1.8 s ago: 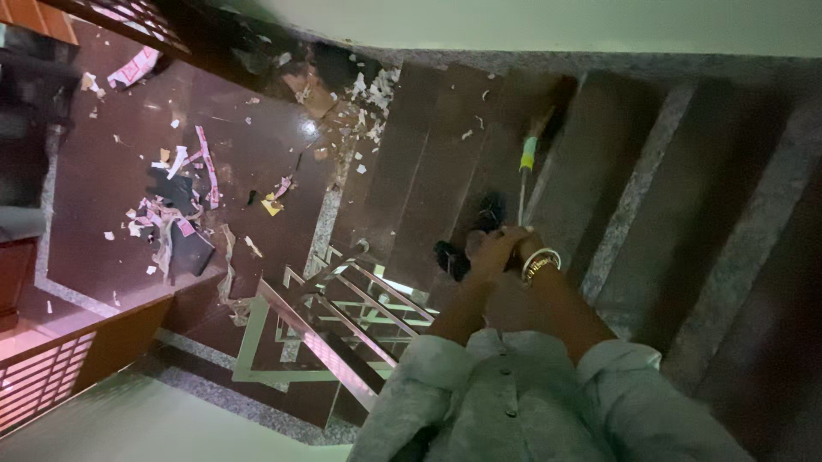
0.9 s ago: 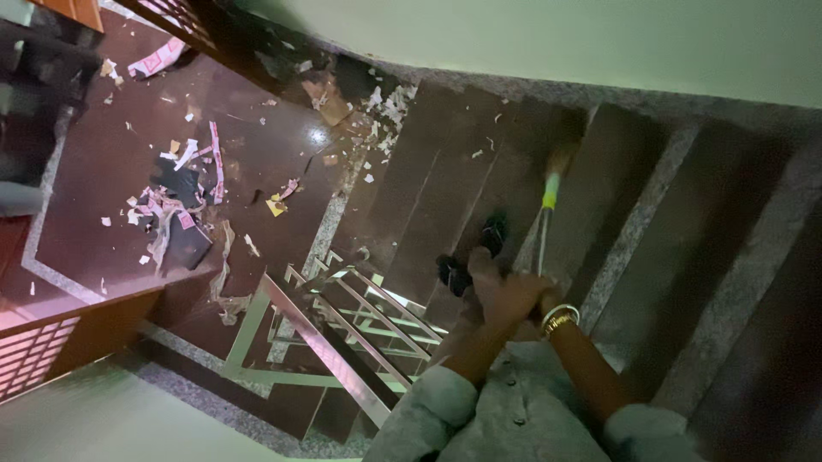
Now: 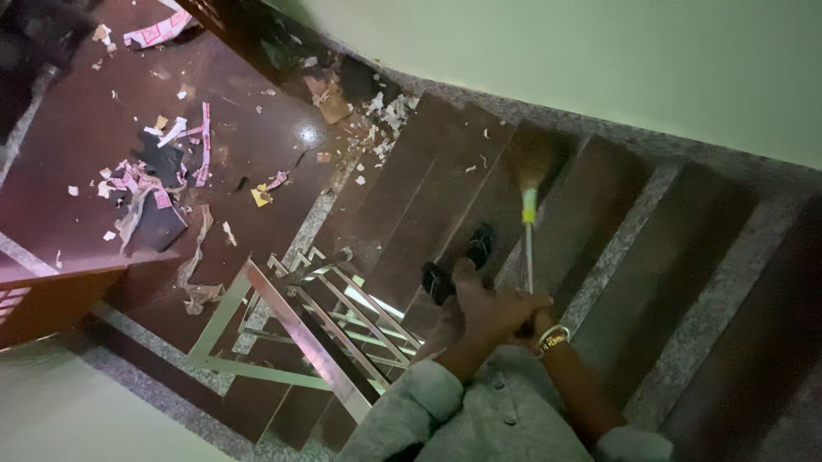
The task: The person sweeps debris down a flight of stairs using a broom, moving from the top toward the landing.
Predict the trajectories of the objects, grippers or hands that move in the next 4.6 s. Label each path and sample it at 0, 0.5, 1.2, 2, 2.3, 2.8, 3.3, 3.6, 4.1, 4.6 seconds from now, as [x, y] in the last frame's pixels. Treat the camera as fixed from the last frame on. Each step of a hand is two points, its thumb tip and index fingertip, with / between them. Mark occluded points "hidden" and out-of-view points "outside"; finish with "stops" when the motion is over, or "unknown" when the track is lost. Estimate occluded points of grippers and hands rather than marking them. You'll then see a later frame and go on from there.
grass broom with green-yellow collar: [529, 216] [451, 215] [475, 215] [373, 276] [381, 299] [418, 233] [403, 256] [435, 195] [388, 168] [405, 157]
left hand: [543, 297]/[504, 286] [506, 289]/[470, 281] [478, 259]/[479, 267] [423, 265]/[439, 269] [428, 259]/[437, 280] [467, 210]/[477, 219] [475, 225]/[477, 233] [466, 211]/[477, 222] [445, 199]/[448, 208] [399, 199]/[407, 212]
right hand: [516, 288]/[510, 298] [486, 288]/[480, 307] [471, 261]/[466, 276] [438, 267]/[447, 280] [432, 270]/[442, 281] [456, 231]/[466, 240] [459, 253]/[470, 262] [459, 230]/[469, 239] [432, 206]/[442, 218] [410, 202]/[399, 215]

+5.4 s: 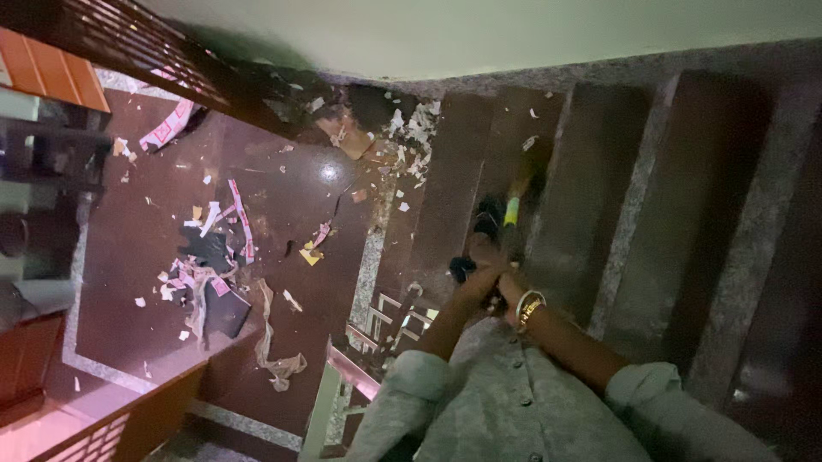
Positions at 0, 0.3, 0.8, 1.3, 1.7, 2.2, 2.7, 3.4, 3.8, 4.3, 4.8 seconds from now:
grass broom with green-yellow collar: [511, 218] [501, 191] [547, 174] [498, 153] [461, 171] [507, 180] [455, 206] [373, 293] [397, 317] [406, 313] [413, 240]
left hand: [506, 263]/[504, 280] [502, 266]/[507, 279] [545, 243]/[548, 257] [522, 224]/[511, 238] [538, 251]/[533, 272] [533, 249]/[525, 273] [523, 263]/[526, 281] [443, 277]/[456, 281] [423, 298]/[448, 303] [430, 289]/[444, 282] [428, 249]/[449, 242]
right hand: [498, 271]/[488, 283] [501, 266]/[489, 285] [540, 253]/[528, 266] [504, 226]/[512, 242] [520, 260]/[515, 277] [518, 251]/[513, 264] [515, 266]/[514, 285] [453, 281]/[462, 291] [447, 288]/[462, 299] [436, 286]/[447, 295] [453, 243]/[465, 251]

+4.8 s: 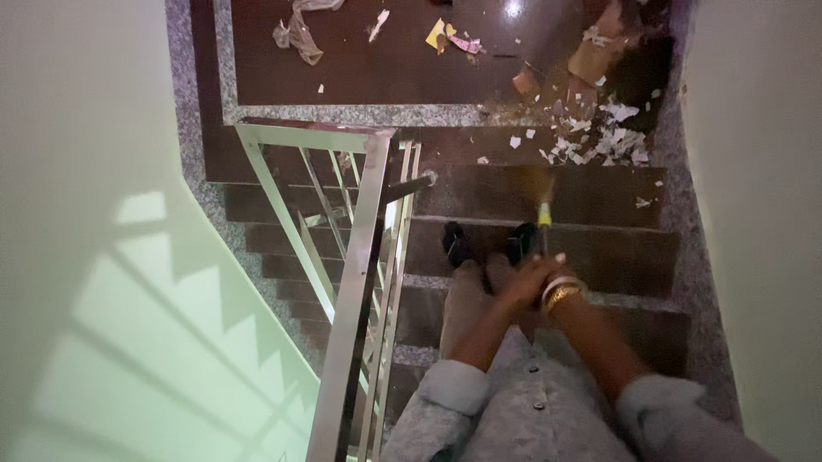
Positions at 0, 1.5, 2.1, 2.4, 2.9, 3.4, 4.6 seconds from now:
grass broom with green-yellow collar: [545, 219] [573, 205] [696, 212] [659, 218] [638, 192] [642, 130] [648, 183]
left hand: [556, 257]/[554, 267] [607, 268]/[577, 273] [659, 261]/[627, 276] [629, 221]/[614, 234] [612, 187]/[595, 193] [609, 203]/[584, 200] [589, 212]/[568, 210]
right hand: [543, 260]/[533, 272] [573, 265]/[554, 271] [603, 251]/[584, 250] [574, 211]/[559, 207] [574, 179]/[562, 176] [581, 207]/[570, 201] [571, 200]/[547, 200]

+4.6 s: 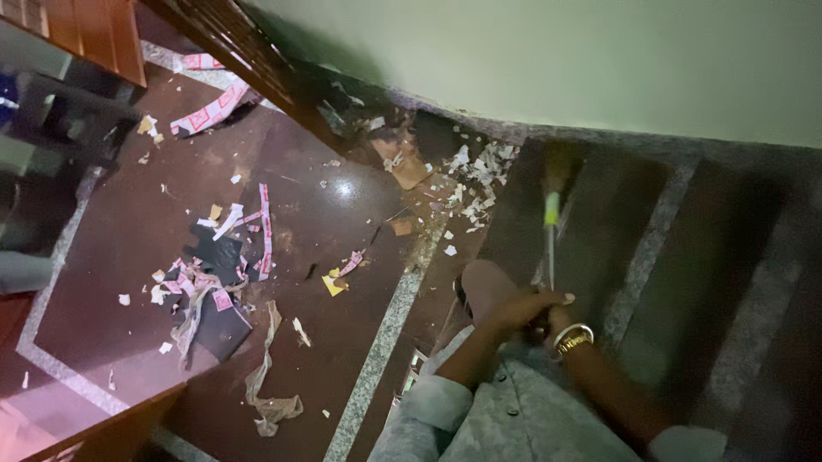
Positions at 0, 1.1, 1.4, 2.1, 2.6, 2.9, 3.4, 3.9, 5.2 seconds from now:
grass broom with green-yellow collar: [551, 217] [567, 213] [557, 204] [571, 213] [517, 229] [544, 214] [525, 207] [551, 205] [580, 216]
left hand: [567, 298]/[555, 312] [604, 314]/[568, 302] [574, 271]/[558, 279] [605, 301]/[579, 306] [560, 301]/[549, 311] [579, 308]/[558, 297] [556, 281]/[554, 286] [600, 309]/[587, 313] [549, 272]/[545, 289]
right hand: [540, 282]/[530, 304] [565, 295]/[553, 302] [539, 260]/[528, 268] [572, 297]/[562, 318] [532, 309]/[523, 323] [563, 309]/[548, 326] [534, 277]/[526, 291] [563, 300]/[548, 307] [543, 271]/[530, 281]

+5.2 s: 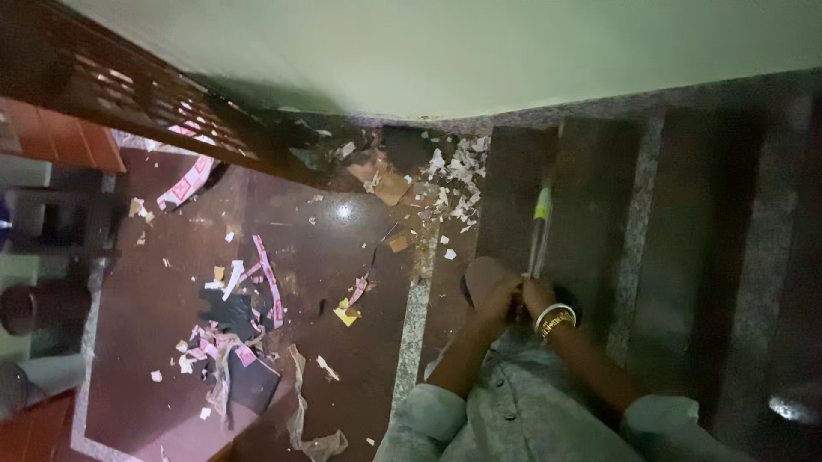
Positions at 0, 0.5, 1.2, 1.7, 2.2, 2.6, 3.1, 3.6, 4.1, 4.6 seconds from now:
grass broom with green-yellow collar: [541, 212] [442, 215] [506, 218] [443, 195] [538, 163] [550, 146] [622, 185] [617, 137] [593, 108] [583, 107]
left hand: [523, 277]/[524, 294] [507, 271]/[514, 290] [494, 280]/[504, 288] [514, 252]/[527, 270] [540, 237]/[547, 228] [552, 200]/[553, 209] [606, 229]/[585, 237] [583, 208]/[569, 216] [561, 181]/[544, 184] [570, 166]/[543, 174]
right hand: [521, 274]/[511, 287] [510, 277]/[507, 289] [501, 285]/[496, 284] [513, 273]/[515, 283] [537, 231]/[538, 242] [519, 213]/[514, 217] [582, 216]/[574, 221] [596, 198]/[583, 209] [555, 177]/[540, 175] [533, 180]/[513, 181]

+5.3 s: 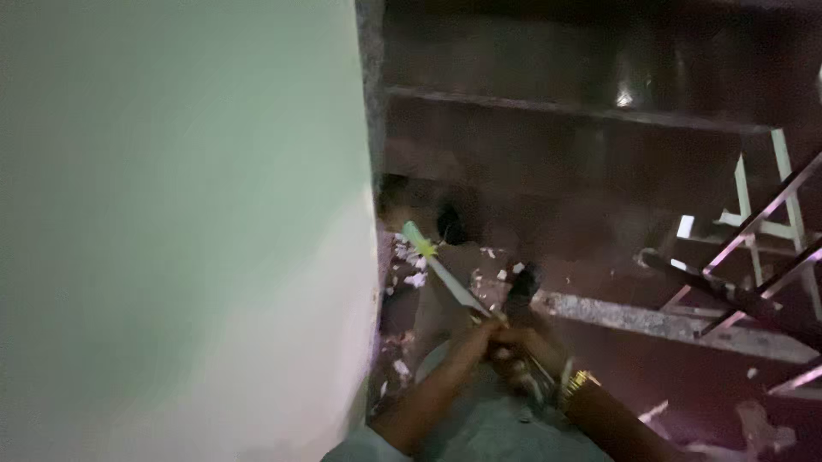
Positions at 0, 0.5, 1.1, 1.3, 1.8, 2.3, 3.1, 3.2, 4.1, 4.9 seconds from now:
grass broom with green-yellow collar: [426, 249] [539, 281] [624, 324] [674, 349] [669, 374] [649, 385] [669, 389] [694, 416] [550, 394] [635, 391]
left hand: [504, 315]/[500, 313] [578, 327]/[577, 329] [655, 391]/[646, 389] [680, 419]/[670, 412] outside/[651, 447] [667, 460]/[651, 458] outside/[658, 461] outside outside/[574, 447] [624, 438]/[614, 432]
right hand: [504, 336]/[502, 354] [584, 340]/[593, 354] [666, 413]/[661, 415] [689, 440]/[683, 441] outside outside outside outside outside [601, 459]/[602, 459]

